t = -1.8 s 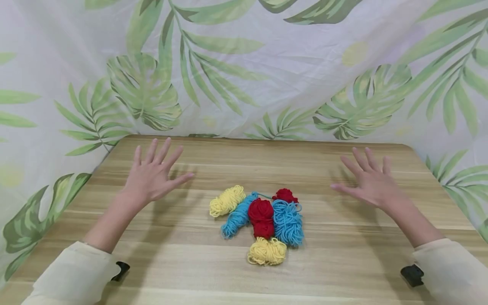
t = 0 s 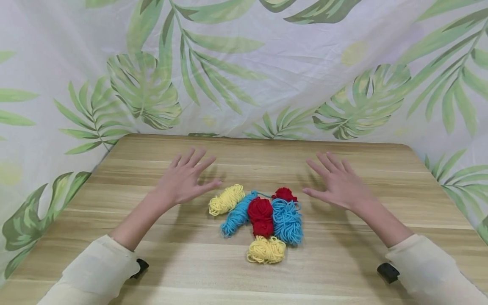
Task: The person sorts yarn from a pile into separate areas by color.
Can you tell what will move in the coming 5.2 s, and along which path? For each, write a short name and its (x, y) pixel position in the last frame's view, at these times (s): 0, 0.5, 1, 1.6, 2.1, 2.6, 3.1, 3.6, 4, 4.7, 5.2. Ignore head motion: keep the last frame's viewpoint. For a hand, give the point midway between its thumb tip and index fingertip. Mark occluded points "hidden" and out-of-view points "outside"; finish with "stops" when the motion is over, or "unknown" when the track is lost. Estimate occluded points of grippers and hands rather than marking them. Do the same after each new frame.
small red yarn ball: (284, 195) (284, 195) (284, 195) (284, 195) (284, 195) (283, 194) (285, 193) (290, 190) (296, 185) (310, 179) (316, 176)
left hand: (208, 170) (219, 174) (234, 180) (244, 188) (247, 193) (250, 196) (252, 198) (254, 201) stops
right hand: (296, 174) (291, 176) (283, 184) (281, 192) (281, 194) (277, 194) (280, 194) (286, 189) (292, 186) (304, 180) (311, 177)

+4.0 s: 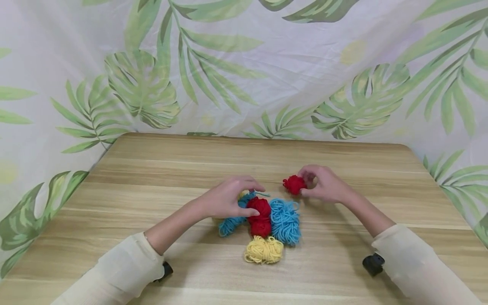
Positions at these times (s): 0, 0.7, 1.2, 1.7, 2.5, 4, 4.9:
small red yarn ball: (294, 185) (309, 179) (315, 176) (322, 174) (331, 172) (351, 174) (353, 176)
right hand: (291, 186) (303, 180) (310, 177) (316, 175) (325, 173) (344, 175) (347, 178)

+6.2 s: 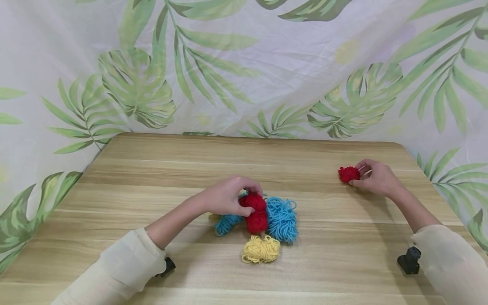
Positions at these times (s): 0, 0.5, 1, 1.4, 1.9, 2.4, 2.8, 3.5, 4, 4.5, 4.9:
large red yarn bundle: (256, 213) (256, 210) (256, 208) (257, 206) (261, 202) (271, 195) (276, 191) (288, 182) (294, 175) (300, 171) (306, 171)
left hand: (249, 205) (248, 201) (249, 197) (249, 196) (254, 192) (261, 186) (265, 182) (275, 174) (281, 166) (288, 164) (294, 163)

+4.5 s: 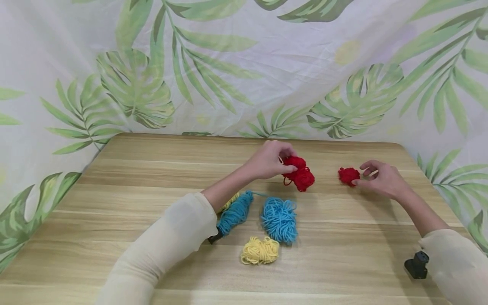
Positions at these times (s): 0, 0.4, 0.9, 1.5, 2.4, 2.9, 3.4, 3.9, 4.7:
large red yarn bundle: (300, 173) (305, 173) (311, 174) (316, 174) (326, 174) (330, 177) (333, 179) stops
left hand: (287, 165) (293, 165) (299, 165) (305, 166) (313, 165) (318, 167) (322, 171) stops

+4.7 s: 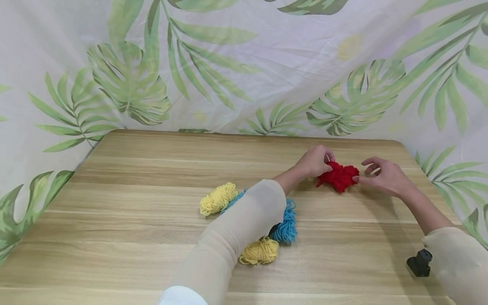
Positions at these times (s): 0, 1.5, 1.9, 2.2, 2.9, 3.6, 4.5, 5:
slim blue yarn bundle: (235, 201) (235, 201) (235, 201) (235, 201) (235, 201) (235, 201) (230, 225) (239, 218)
left hand: (322, 166) (308, 162) (296, 159) (284, 158) (265, 164) (249, 181) (243, 196) (246, 182)
right hand: (348, 172) (349, 170) (347, 167) (343, 166) (333, 168) (323, 173) (315, 174) (314, 175)

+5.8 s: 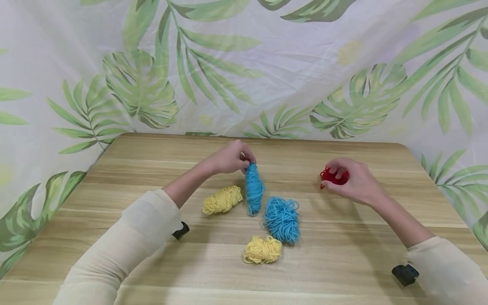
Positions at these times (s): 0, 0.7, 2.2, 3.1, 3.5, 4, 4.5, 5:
slim blue yarn bundle: (254, 189) (256, 197) (251, 155) (250, 140) (245, 141) (240, 143) (243, 150) (244, 153)
left hand: (243, 163) (242, 174) (229, 141) (225, 131) (221, 135) (216, 139) (220, 148) (222, 155)
right hand: (315, 176) (316, 175) (307, 180) (303, 179) (301, 180) (300, 180) stops

